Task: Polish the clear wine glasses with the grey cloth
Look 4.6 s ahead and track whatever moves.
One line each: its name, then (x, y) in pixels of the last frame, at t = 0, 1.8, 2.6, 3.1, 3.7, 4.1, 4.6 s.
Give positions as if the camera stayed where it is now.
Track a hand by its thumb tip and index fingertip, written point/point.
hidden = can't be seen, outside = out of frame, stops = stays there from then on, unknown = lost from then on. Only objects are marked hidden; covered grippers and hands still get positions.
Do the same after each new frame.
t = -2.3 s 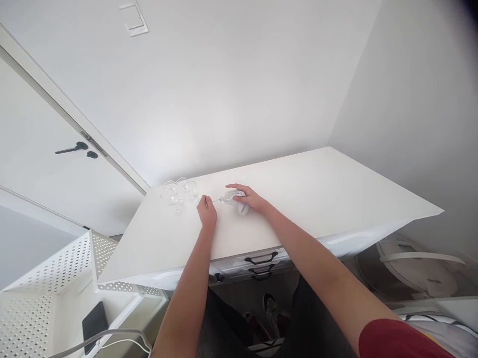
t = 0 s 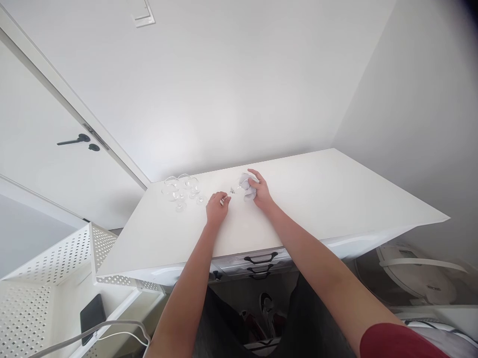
grey cloth: (247, 185) (238, 189) (246, 188) (238, 181) (240, 187) (231, 193) (237, 195)
left hand: (228, 198)/(227, 199) (227, 194)/(228, 203) (235, 200)/(233, 207) (228, 196)/(225, 206) (231, 196)/(231, 205) (232, 194)/(230, 205) (224, 191)/(224, 188)
right hand: (250, 178)/(250, 170) (243, 181)/(240, 184) (245, 182)/(245, 184) (235, 189)/(236, 184) (243, 178)/(239, 186) (232, 193)/(231, 189) (234, 189)/(233, 192)

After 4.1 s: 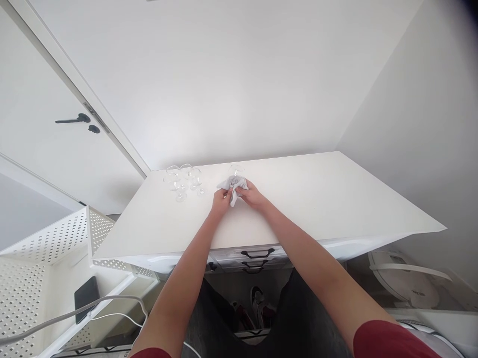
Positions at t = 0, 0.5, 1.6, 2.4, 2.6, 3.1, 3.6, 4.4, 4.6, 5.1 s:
grey cloth: (235, 187) (239, 190) (235, 194) (245, 179) (248, 179) (245, 183) (240, 189) (248, 185) (235, 199) (230, 201)
clear wine glass: (235, 177) (232, 180) (222, 186) (228, 184) (229, 187) (228, 187) (220, 186) (221, 185) (219, 183) (223, 182)
left hand: (234, 188)/(231, 199) (227, 185)/(227, 181) (226, 185)/(227, 180) (234, 190)/(223, 177) (239, 193)/(229, 180) (237, 193)/(228, 180) (221, 183)/(216, 175) (225, 185)/(215, 174) (225, 185)/(214, 173) (229, 186)/(217, 173)
right hand: (236, 186)/(234, 183) (237, 183)/(236, 186) (232, 191)/(231, 192) (243, 177)/(240, 177) (242, 181)/(244, 178) (242, 181)/(242, 178) (235, 188)/(235, 186) (243, 180)/(240, 183) (233, 205)/(224, 195) (230, 206)/(224, 199)

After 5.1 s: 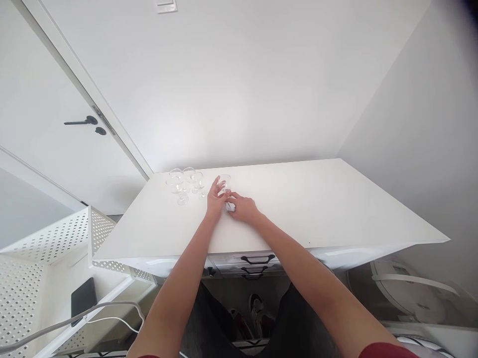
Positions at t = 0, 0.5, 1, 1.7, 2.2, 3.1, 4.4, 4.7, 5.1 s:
grey cloth: (231, 206) (271, 192) (293, 185) (296, 183) (297, 183) (252, 188) (230, 193) stops
clear wine glass: (225, 186) (275, 175) (297, 169) (296, 165) stops
clear wine glass: (198, 181) (198, 181) (198, 181) (198, 182) (205, 181) (221, 186) (219, 189) (224, 186) (221, 189)
left hand: (230, 190)/(219, 177) (222, 190)/(224, 194) unknown
right hand: (230, 211)/(225, 203) (270, 195)/(269, 188) (291, 190)/(289, 182) (293, 186)/(293, 179) (294, 184)/(298, 181) (251, 183)/(251, 182) (235, 196)/(229, 189) (238, 191)/(232, 188) (238, 195)/(230, 186)

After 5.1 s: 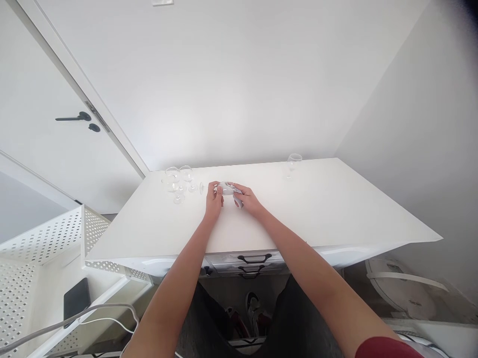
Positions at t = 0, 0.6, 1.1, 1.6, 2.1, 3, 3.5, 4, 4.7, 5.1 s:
grey cloth: (230, 191) (232, 190) (234, 190) (234, 191) (237, 190) (245, 187) (252, 179) (247, 188) (243, 181) (242, 188)
clear wine glass: (218, 188) (221, 187) (224, 186) (223, 188) (228, 188) (237, 188) (230, 182) stops
left hand: (220, 186)/(222, 184) (224, 187)/(223, 183) (227, 189)/(225, 182) (226, 188)/(225, 183) (229, 191)/(228, 183) (238, 196)/(237, 191) (229, 191)/(227, 186) stops
right hand: (235, 193)/(227, 185) (235, 192)/(230, 191) (237, 192)/(233, 192) (236, 194)/(231, 192) (241, 190)/(240, 191) (245, 181)/(245, 183) (265, 173)/(257, 171) (252, 175)/(253, 187) (255, 174)/(248, 179) (258, 172)/(242, 175)

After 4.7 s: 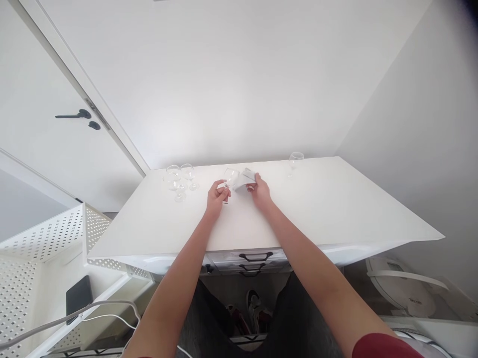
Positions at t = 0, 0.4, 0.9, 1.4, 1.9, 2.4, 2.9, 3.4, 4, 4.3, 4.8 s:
grey cloth: (244, 179) (243, 186) (243, 190) (240, 190) (236, 186) (245, 192) (238, 192) (233, 195) (236, 207) stops
clear wine glass: (231, 180) (232, 181) (237, 186) (234, 182) (233, 184) (240, 190) (236, 182) (227, 180) (224, 188) stops
left hand: (228, 188)/(227, 183) (230, 189)/(229, 184) (237, 194)/(234, 189) (233, 190)/(227, 187) (232, 191)/(227, 193) (239, 201)/(233, 203) (236, 193)/(227, 199) (232, 193)/(227, 196) (228, 188)/(224, 178) stops
right hand: (256, 173)/(249, 177) (260, 171)/(243, 173) (245, 185)/(237, 178) (244, 189)/(240, 180) (239, 185)/(236, 180) (244, 183)/(243, 186) (244, 178)/(230, 188) (231, 188)/(229, 187) (228, 195)/(228, 196) (229, 192)/(232, 198) (229, 193)/(231, 200)

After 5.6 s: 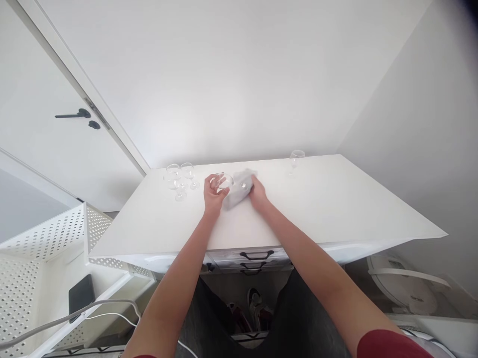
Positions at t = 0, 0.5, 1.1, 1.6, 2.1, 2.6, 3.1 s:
grey cloth: (240, 188) (241, 186) (243, 186) (247, 186) (254, 186) (249, 187) (248, 181)
left hand: (230, 188)/(218, 177) (239, 195)/(227, 180) (240, 195)/(228, 182) (240, 195)/(227, 182) (226, 186)/(212, 177) (225, 185)/(211, 177) (229, 186)/(217, 177)
right hand: (252, 175)/(246, 177) (242, 184)/(243, 182) (243, 182)/(244, 183) (245, 183)/(248, 179) (265, 174)/(264, 171) (241, 193)/(238, 187) (253, 179)/(247, 176)

